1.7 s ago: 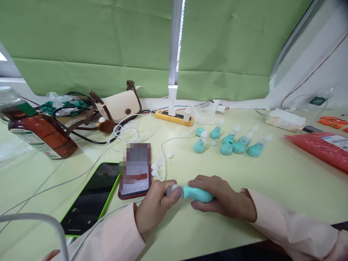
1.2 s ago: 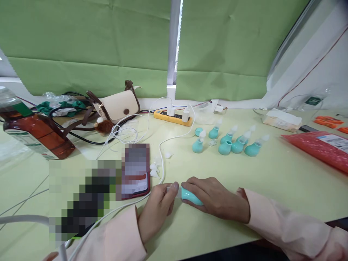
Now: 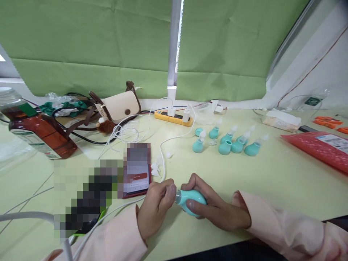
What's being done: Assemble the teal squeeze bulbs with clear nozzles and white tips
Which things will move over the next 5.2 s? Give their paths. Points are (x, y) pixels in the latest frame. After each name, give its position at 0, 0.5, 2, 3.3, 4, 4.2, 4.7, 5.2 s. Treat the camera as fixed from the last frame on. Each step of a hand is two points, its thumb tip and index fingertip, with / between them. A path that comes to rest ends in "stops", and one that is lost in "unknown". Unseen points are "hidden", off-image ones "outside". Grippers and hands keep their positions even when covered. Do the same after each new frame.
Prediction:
teal squeeze bulb: (192, 201) (190, 195) (170, 205) (169, 197) (170, 202) (170, 206) (202, 180) (217, 151)
clear plastic nozzle: (177, 196) (175, 179) (184, 194) (188, 194) (187, 192) (186, 195) (215, 162) (221, 143)
white cone tip: hidden hidden (194, 188) (198, 190) (197, 187) (196, 190) (222, 153) (223, 135)
left hand: (176, 183)/(167, 202) (187, 189)/(184, 187) (177, 201)/(180, 198) (184, 198)/(182, 195) (184, 201)/(184, 196) (182, 203)/(183, 198) (183, 209)/(186, 183) (177, 191)/(184, 192)
right hand: (186, 201)/(188, 195) (184, 207)/(185, 186) (198, 196)/(191, 188) (202, 197)/(195, 195) (198, 197)/(189, 187) (198, 201)/(191, 192) (217, 151)/(217, 155) (221, 127)/(222, 135)

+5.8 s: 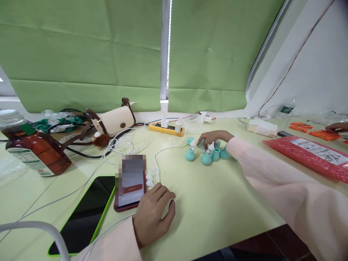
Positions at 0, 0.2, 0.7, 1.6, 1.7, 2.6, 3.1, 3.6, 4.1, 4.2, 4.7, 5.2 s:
clear plastic nozzle: (203, 149) (204, 149) (201, 125) (176, 204) (176, 205) (175, 202) (173, 200) (169, 193) (169, 195) (169, 195) (169, 188) (172, 189)
small white valve cap: hidden hidden hidden hidden hidden (165, 166) (167, 165) (173, 183) (169, 189) (169, 189) (172, 187) (176, 185)
left hand: (172, 202)/(178, 202) (173, 204)/(178, 205) (177, 207)/(180, 207) (183, 204)/(182, 205) (183, 205)/(182, 206) (180, 203)/(178, 197) (179, 200)/(175, 193) (176, 195)/(171, 188) (177, 197)/(173, 194) (177, 197)/(174, 193) (175, 193)/(173, 180) (172, 189)/(174, 181)
right hand: (205, 147)/(198, 147) (203, 149)/(200, 150) (200, 132)/(198, 128) (167, 163)/(162, 158) (165, 164)/(161, 157) (165, 165)/(163, 164) (168, 167)/(167, 165) (175, 187)/(173, 184) (173, 192)/(169, 192) (173, 192)/(169, 192) (175, 192)/(170, 190) (174, 193)/(171, 181)

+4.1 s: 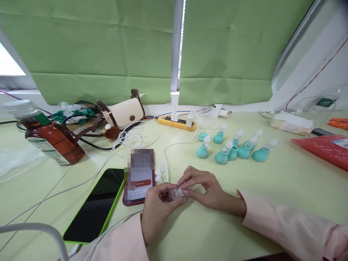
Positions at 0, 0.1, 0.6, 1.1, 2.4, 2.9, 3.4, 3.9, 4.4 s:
clear plastic nozzle: (179, 194) (179, 193) (180, 187) (183, 188) (183, 188) (185, 193) (180, 185) (183, 188) (182, 185)
small white valve cap: (179, 188) (179, 189) (183, 187) (187, 185) (181, 188) (180, 185) (179, 182) stops
teal squeeze bulb: (232, 154) (232, 154) (232, 154) (232, 154) (232, 154) (232, 154) (232, 150) (231, 155) (199, 190)
left hand: (188, 197)/(184, 193) (188, 197)/(184, 192) (187, 194)/(184, 179) (183, 189)/(185, 180) (179, 183)/(183, 186) (185, 192)/(183, 189) (184, 189)/(180, 179) (185, 188)/(184, 183) (183, 187)/(182, 181)
right hand: (183, 192)/(179, 192) (183, 192)/(179, 192) (186, 192)/(180, 191) (185, 193)/(182, 180) (186, 192)/(184, 185) (189, 200)/(187, 185) (230, 152)/(232, 146) (230, 155)/(236, 149) (198, 199)/(194, 183)

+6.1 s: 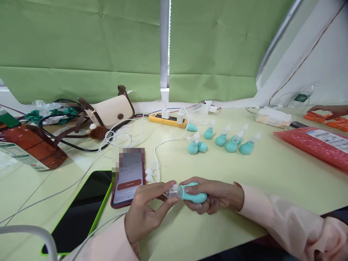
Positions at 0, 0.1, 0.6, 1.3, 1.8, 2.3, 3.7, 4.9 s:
clear plastic nozzle: (174, 191) (175, 192) (173, 194) (186, 209) (168, 187) (168, 190) (175, 197) (176, 200)
small white valve cap: (175, 187) (176, 187) (175, 192) (175, 190) (174, 188) hidden hidden (179, 207)
teal squeeze bulb: (194, 193) (195, 194) (193, 196) (177, 216) (163, 209) (159, 209) (163, 211) (160, 215)
white cone tip: (148, 171) (148, 171) (148, 171) (148, 171) (148, 171) hidden (183, 188) (183, 193)
left hand: (177, 199)/(179, 184) (178, 198)/(180, 185) (181, 203)/(181, 192) (185, 217)/(195, 206) (173, 194)/(177, 187) (173, 196)/(167, 195) (179, 203)/(182, 206) (178, 200)/(180, 211)
right hand: (183, 191)/(184, 199) (181, 194)/(182, 197) (183, 207)/(181, 191) (159, 175)/(153, 165) (156, 172)/(147, 170) (157, 166)/(154, 167) (183, 192)/(189, 190) (187, 195)/(181, 194)

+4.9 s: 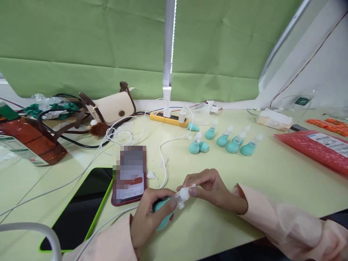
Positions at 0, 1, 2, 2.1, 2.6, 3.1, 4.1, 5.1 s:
clear plastic nozzle: (179, 199) (220, 140) hidden hidden (220, 139) stops
teal squeeze bulb: (162, 214) (215, 148) stops
white cone tip: (186, 192) (224, 135) hidden hidden (223, 134) stops
teal squeeze bulb: (193, 127) (193, 127) (192, 126) (191, 127) (207, 107) (174, 191) (174, 195) (174, 195)
clear plastic nozzle: hidden hidden hidden hidden hidden hidden (159, 162) (167, 168)
left hand: (181, 199)/(181, 210) (175, 194)/(183, 196) (176, 199)/(184, 203) (176, 199)/(184, 204) (178, 204)/(185, 207) (180, 200)/(175, 174) (174, 205)/(179, 182) (163, 188)/(157, 177)
right hand: (189, 194)/(184, 193) (224, 131)/(223, 133) (188, 124)/(188, 122) (188, 127)/(188, 124) (208, 114)/(202, 110) (182, 194)/(171, 183) (168, 167)/(165, 164) (173, 179)/(165, 166)

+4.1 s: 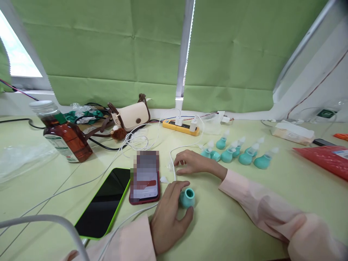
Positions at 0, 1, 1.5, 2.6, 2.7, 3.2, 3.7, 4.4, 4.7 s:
clear plastic nozzle: (172, 167) (183, 171) (177, 185) (191, 213) (192, 213) (179, 187) (187, 197) (202, 199) (201, 199)
small white valve cap: hidden hidden hidden hidden hidden hidden (197, 193) (210, 199) (210, 200)
left hand: (187, 209)/(192, 187) (178, 189)/(173, 179) (177, 188)/(172, 178) (203, 228)/(196, 208) (203, 226)/(195, 207) (186, 189)/(181, 181) (199, 207)/(187, 193) (215, 211)/(200, 198) (211, 212)/(204, 193)
right hand: (179, 172)/(177, 169) (189, 181)/(181, 169) (189, 192)/(173, 172) (168, 168)/(165, 169) (169, 167)/(165, 168) (168, 166)/(167, 168) (202, 199)/(199, 198) (215, 206)/(211, 204) (214, 207)/(212, 205)

